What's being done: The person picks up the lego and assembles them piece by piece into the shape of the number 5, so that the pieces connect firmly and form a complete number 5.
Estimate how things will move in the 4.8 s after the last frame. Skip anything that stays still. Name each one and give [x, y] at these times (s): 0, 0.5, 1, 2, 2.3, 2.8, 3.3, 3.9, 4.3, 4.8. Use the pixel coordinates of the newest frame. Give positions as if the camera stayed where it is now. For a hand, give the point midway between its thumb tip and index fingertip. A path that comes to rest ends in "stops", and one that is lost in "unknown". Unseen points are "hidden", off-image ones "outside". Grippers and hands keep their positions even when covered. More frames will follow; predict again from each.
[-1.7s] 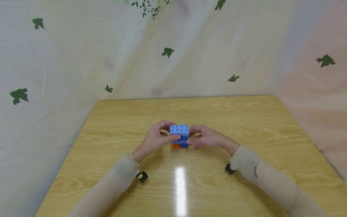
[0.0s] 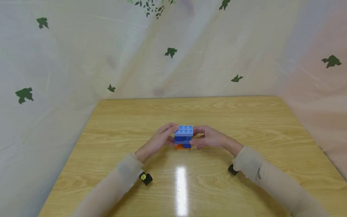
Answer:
right hand: [189, 139] [189, 138] [189, 139] [192, 133] [193, 132] [192, 126] [190, 122] [188, 126] stops

